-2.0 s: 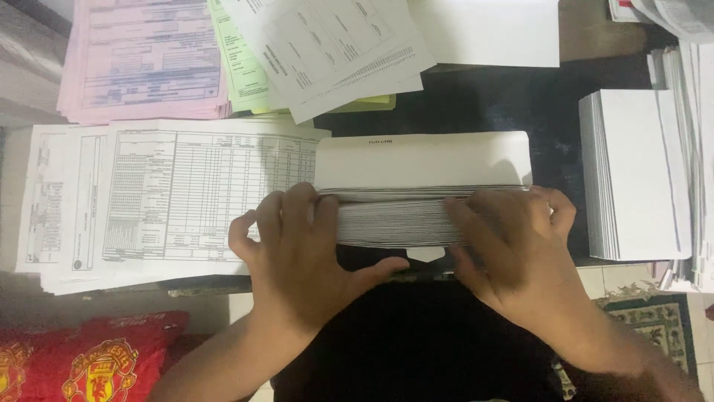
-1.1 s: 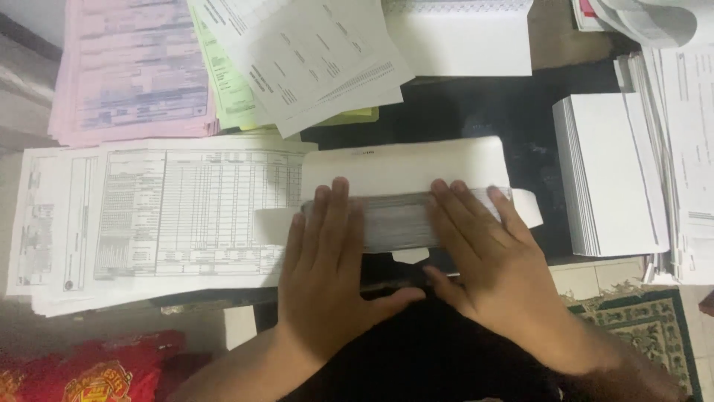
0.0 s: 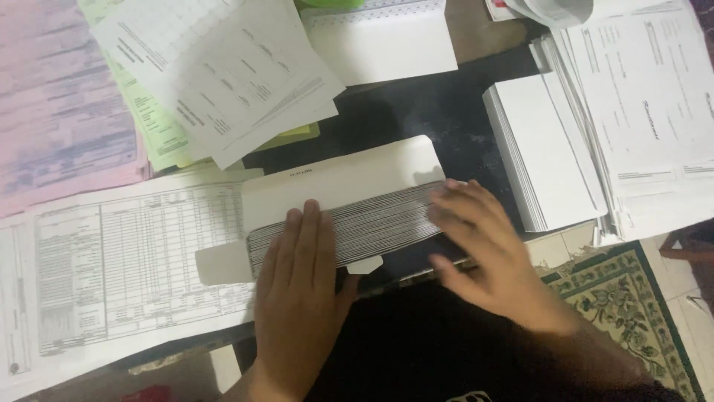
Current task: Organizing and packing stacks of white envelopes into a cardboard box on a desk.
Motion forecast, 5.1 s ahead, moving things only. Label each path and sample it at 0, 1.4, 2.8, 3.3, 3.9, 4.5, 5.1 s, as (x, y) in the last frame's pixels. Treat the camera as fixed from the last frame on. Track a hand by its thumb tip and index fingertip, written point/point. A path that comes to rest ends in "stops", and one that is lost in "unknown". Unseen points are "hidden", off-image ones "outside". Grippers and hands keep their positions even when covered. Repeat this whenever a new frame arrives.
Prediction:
small bunch of white envelopes: hidden (567, 122) (432, 148) stops
thick stack of white envelopes: (351, 228) (355, 230) (361, 234) (358, 234) (354, 235) stops
left hand: (353, 272)/(329, 219) (362, 269)/(326, 217) (325, 268)/(331, 235) (315, 271)/(334, 234) (326, 263)/(326, 228) (323, 272)/(335, 246) (319, 262)/(320, 229)
right hand: (428, 258)/(427, 215) (548, 163)/(564, 124) (450, 200)/(423, 180) (423, 242)/(413, 198) (401, 264)/(401, 203) (426, 259)/(408, 236) (414, 237)/(385, 213)

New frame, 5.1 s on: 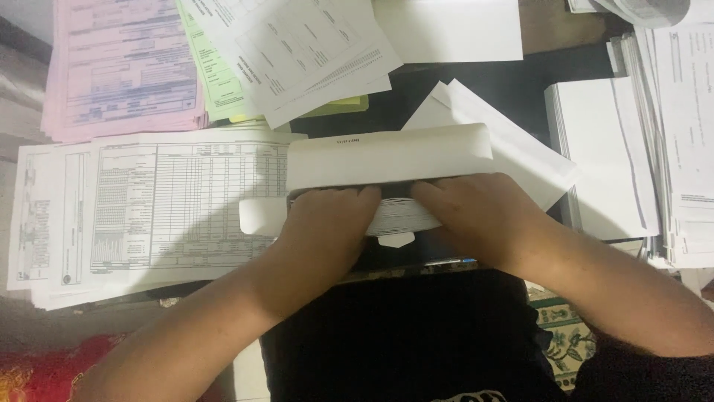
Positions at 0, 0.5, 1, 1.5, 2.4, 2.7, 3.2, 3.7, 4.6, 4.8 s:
small bunch of white envelopes: (500, 134) (500, 134) (500, 134) (500, 134) (500, 134) (488, 128) (479, 122) (504, 77) (382, 170) (366, 171)
thick stack of white envelopes: (393, 216) (395, 217) (391, 218) (391, 219) (401, 216) (404, 216) (403, 212) (403, 213) (408, 218) (409, 216)
left hand: (354, 230)/(359, 199) (368, 236)/(366, 201) (363, 242)/(360, 215) (337, 238)/(349, 216) (365, 205)/(381, 223) (368, 204)/(385, 218) (373, 206)/(383, 217) (369, 210)/(383, 219) (384, 201)/(390, 186) (382, 235)/(391, 202)
right hand: (451, 222)/(426, 195) (450, 228)/(427, 198) (445, 233)/(426, 201) (458, 226)/(423, 203) (501, 184)/(505, 189) (499, 143)/(517, 109) (497, 136)/(510, 129) (548, 111)/(564, 99) (467, 175)/(438, 147) (441, 169)/(422, 150)

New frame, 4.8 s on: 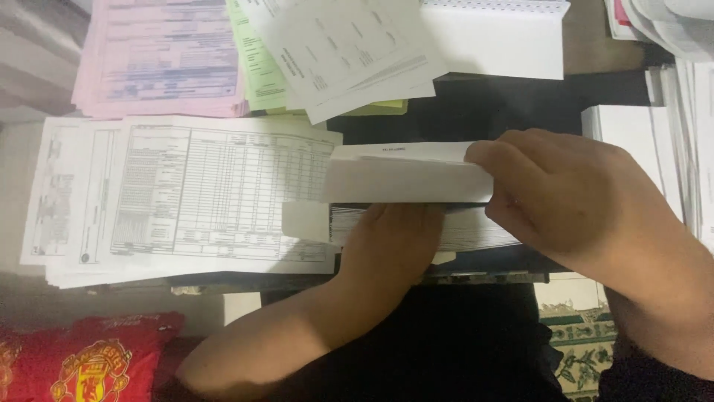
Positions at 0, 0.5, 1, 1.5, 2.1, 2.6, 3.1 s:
small bunch of white envelopes: (430, 181) (424, 179) (427, 186) (428, 191) (454, 186) (472, 185) (463, 189)
left hand: (412, 244)/(427, 211) (418, 220)/(427, 217) (433, 221)/(441, 214) (420, 268)/(389, 213) (347, 197)/(363, 177) (349, 194)/(354, 185) (344, 212)/(351, 181)
right hand: (497, 184)/(483, 164) (502, 185)/(482, 169) (497, 191)/(479, 173) (516, 197)/(503, 200) (533, 201)/(517, 157) (543, 200)/(548, 148) (536, 196)/(531, 167)

